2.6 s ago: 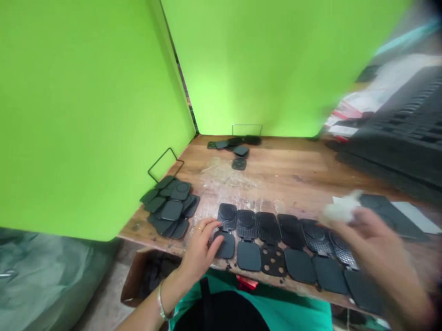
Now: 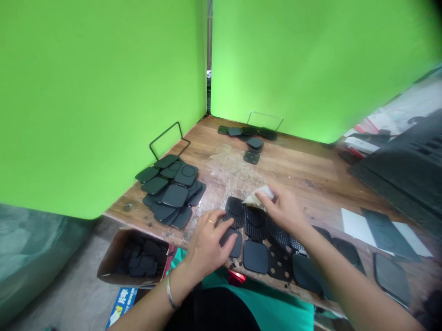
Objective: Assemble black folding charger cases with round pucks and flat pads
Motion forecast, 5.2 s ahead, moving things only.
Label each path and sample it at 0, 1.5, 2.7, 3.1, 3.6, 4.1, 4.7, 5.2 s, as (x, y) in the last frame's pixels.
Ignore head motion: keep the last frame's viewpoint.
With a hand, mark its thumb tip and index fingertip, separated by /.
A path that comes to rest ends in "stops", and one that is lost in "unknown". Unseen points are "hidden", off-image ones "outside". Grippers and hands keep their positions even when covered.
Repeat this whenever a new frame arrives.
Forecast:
small white glue bottle: (259, 196) (272, 196) (277, 215) (266, 201) (308, 210) (302, 209) (299, 219) (309, 209)
left hand: (232, 233)/(235, 220) (238, 236)/(237, 218) (256, 255)/(260, 237) (257, 257)/(260, 238) (273, 262)/(275, 240) (282, 269)/(282, 241) stops
right hand: (258, 192)/(267, 201) (274, 189)/(278, 198) (274, 212)/(281, 221) (264, 198)/(269, 204) (312, 202)/(315, 214) (306, 204)/(307, 213) (298, 216)/(304, 225) (309, 204)/(315, 215)

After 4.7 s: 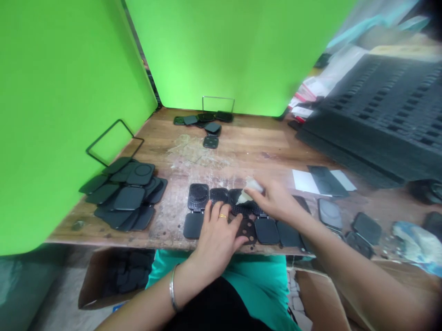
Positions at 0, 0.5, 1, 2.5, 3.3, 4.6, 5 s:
small white glue bottle: (249, 191) (258, 180) (281, 184) (304, 184) (303, 184) (334, 192) (320, 189)
left hand: (245, 238)/(243, 215) (243, 238)/(242, 214) (270, 239)/(264, 212) (269, 236)/(263, 212) (288, 239)/(281, 213) (309, 244)/(306, 215) (311, 243)/(302, 217)
right hand: (248, 188)/(254, 195) (257, 176)/(264, 184) (284, 177)/(287, 185) (312, 178)/(314, 186) (304, 180)/(310, 186) (338, 186)/(342, 197) (327, 185)/(336, 195)

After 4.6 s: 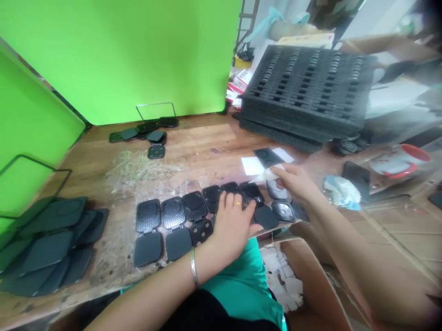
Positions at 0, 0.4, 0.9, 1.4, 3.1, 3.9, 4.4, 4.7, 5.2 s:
small white glue bottle: (269, 174) (262, 174) (267, 183) (263, 170) hidden (307, 165) stops
silver magnet ring: hidden hidden hidden hidden hidden hidden (182, 160) (137, 212) (138, 217)
right hand: (269, 168)/(276, 176) (263, 169)/(272, 175) (265, 179)/(275, 183) (261, 167)/(269, 171) (333, 139)/(334, 137) (253, 78)/(263, 82) (192, 158)/(196, 163) (150, 212)/(155, 216) (146, 223)/(156, 226)

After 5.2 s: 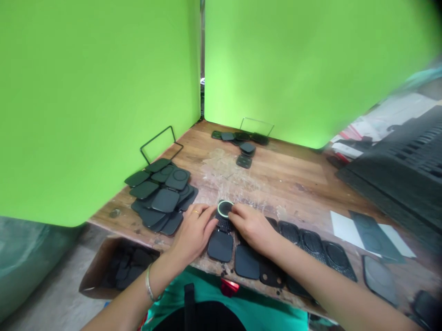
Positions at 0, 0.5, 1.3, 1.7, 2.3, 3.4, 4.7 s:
silver magnet ring: hidden hidden hidden hidden hidden (397, 140) (248, 219)
left hand: (215, 219)/(217, 207) (214, 219)/(218, 207) (215, 219)/(219, 209) (215, 220)/(220, 211) (213, 217)/(214, 203) (217, 217)/(216, 205) (245, 245)/(251, 234)
right hand: (230, 217)/(232, 223) (233, 213)/(231, 215) (234, 205)/(234, 206) (237, 205)/(235, 209) outside (412, 137)/(417, 140) (258, 208)/(253, 213)

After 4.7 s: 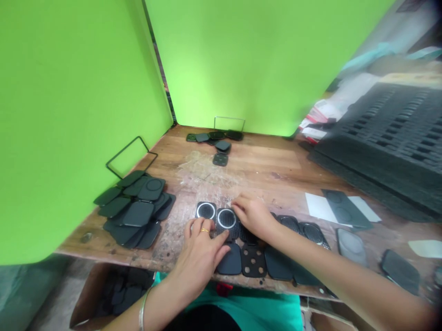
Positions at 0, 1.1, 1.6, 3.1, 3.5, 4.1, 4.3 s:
silver magnet ring: hidden hidden (263, 203) (247, 217) stops
silver magnet ring: hidden hidden hidden hidden (419, 102) (270, 217) (269, 219)
left hand: (224, 245)/(229, 233) (235, 233)/(239, 226) (243, 252)/(249, 233) (239, 241)/(248, 226) (251, 246)/(256, 229) (267, 254)/(269, 234) (267, 254)/(269, 235)
right hand: (234, 205)/(230, 212) (402, 88)/(382, 94) (267, 198)/(269, 198) (413, 108)/(404, 110) (339, 145)/(340, 148) (271, 211)/(274, 214) (274, 212)/(274, 216)

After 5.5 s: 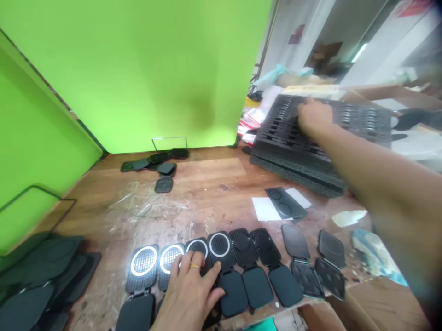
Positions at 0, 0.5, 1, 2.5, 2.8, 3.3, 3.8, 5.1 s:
silver magnet ring: hidden (255, 209) (241, 241) stops
silver magnet ring: hidden hidden hidden (272, 174) (268, 237) (267, 242) (269, 243) (274, 246)
left hand: (214, 286)/(221, 264) (247, 291)/(244, 261) (248, 292)/(244, 262) (266, 280)/(261, 251) (275, 287)/(267, 261) (276, 288)/(268, 261) (270, 268)/(263, 248) (187, 322)/(195, 305)
right hand: (299, 110)/(297, 116) (258, 203)/(258, 203) (246, 232)/(245, 235) (276, 166)/(274, 168) (270, 227)/(268, 229) (270, 231)/(265, 232) (280, 247)/(276, 253) (321, 225)/(318, 226)

